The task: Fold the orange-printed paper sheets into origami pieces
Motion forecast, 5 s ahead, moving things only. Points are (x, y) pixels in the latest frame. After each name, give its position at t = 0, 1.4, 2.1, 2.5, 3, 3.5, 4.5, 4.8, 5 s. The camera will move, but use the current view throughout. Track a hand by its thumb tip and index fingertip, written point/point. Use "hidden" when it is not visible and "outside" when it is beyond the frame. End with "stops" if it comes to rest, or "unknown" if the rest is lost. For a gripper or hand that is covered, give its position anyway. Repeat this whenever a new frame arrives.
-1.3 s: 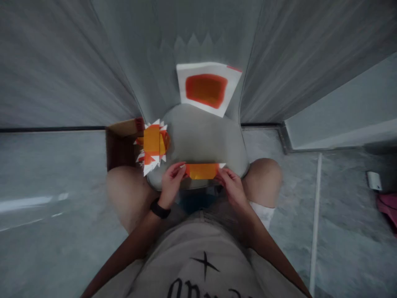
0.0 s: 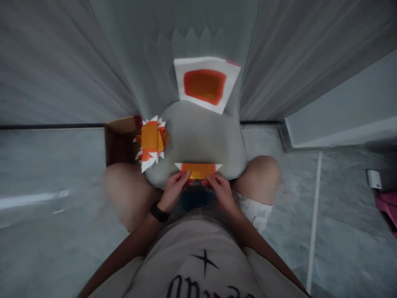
folded orange and white paper piece: (198, 171) (199, 161) (198, 160) (197, 161) (199, 162) (200, 171) (198, 176) stops
left hand: (191, 171)/(191, 177) (180, 172)/(191, 165) (196, 175)/(195, 159) (193, 167)/(192, 153) (193, 163)/(190, 158) (190, 167)/(191, 165) (189, 169)/(190, 169) (190, 170)/(191, 165) (189, 170)/(190, 166)
right hand: (207, 174)/(206, 180) (217, 167)/(213, 158) (201, 171)/(203, 155) (201, 168)/(202, 154) (206, 160)/(210, 148) (203, 166)/(204, 166) (205, 173)/(207, 171) stops

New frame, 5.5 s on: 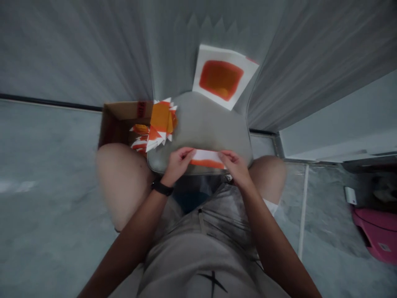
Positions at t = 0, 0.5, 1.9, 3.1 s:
folded orange and white paper piece: (207, 159) (204, 154) (185, 133) (202, 129)
left hand: (196, 150)/(196, 151) (194, 148)/(194, 146) (162, 116)/(159, 121) (171, 123)/(164, 123)
right hand: (217, 153)/(216, 154) (213, 153)/(214, 145) (187, 127)/(186, 129) (201, 125)/(201, 126)

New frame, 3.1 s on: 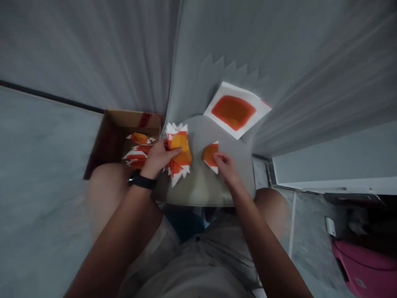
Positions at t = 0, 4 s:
stack of folded orange origami pieces: (179, 152) (167, 142)

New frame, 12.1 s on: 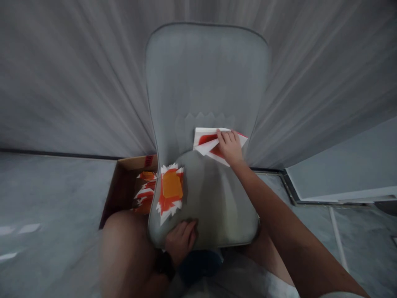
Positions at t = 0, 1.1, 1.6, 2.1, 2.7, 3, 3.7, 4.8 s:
white paper sheet with orange square: (217, 149) (217, 150) (218, 150) (212, 146) (218, 167) (187, 136) (190, 137) (217, 153)
white paper sheet with orange square: hidden hidden hidden hidden hidden hidden (171, 144) (179, 148)
right hand: (221, 141)/(216, 130) (222, 143)/(218, 133) (223, 142)/(218, 137) (226, 136)/(221, 134) (237, 164)/(231, 159) (204, 132)/(206, 140) (204, 136)/(203, 132) (235, 148)/(231, 146)

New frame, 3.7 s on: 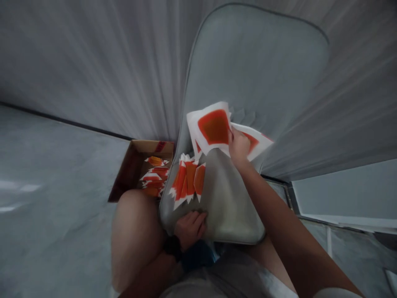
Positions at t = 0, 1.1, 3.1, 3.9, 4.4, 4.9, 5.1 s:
white paper sheet with orange square: (214, 129) (243, 149) (243, 212) stops
white paper sheet with orange square: hidden hidden (217, 160) (257, 180) (305, 178) (266, 188) (259, 181)
white paper sheet with orange square: (194, 132) (208, 138) (220, 127) (220, 129) (269, 160) (262, 187) (257, 182)
left hand: (202, 219)/(206, 214) (203, 218)/(206, 212) (213, 116)/(206, 122) (214, 113)/(212, 117) (276, 142)/(265, 157) (267, 203)/(268, 184) (247, 188)/(257, 180)
right hand: (230, 131)/(228, 127) (266, 148)/(260, 146) (210, 176)/(213, 166) (281, 188)/(274, 182) (258, 193)/(261, 168) (232, 205)/(234, 188) (228, 204)/(230, 188)

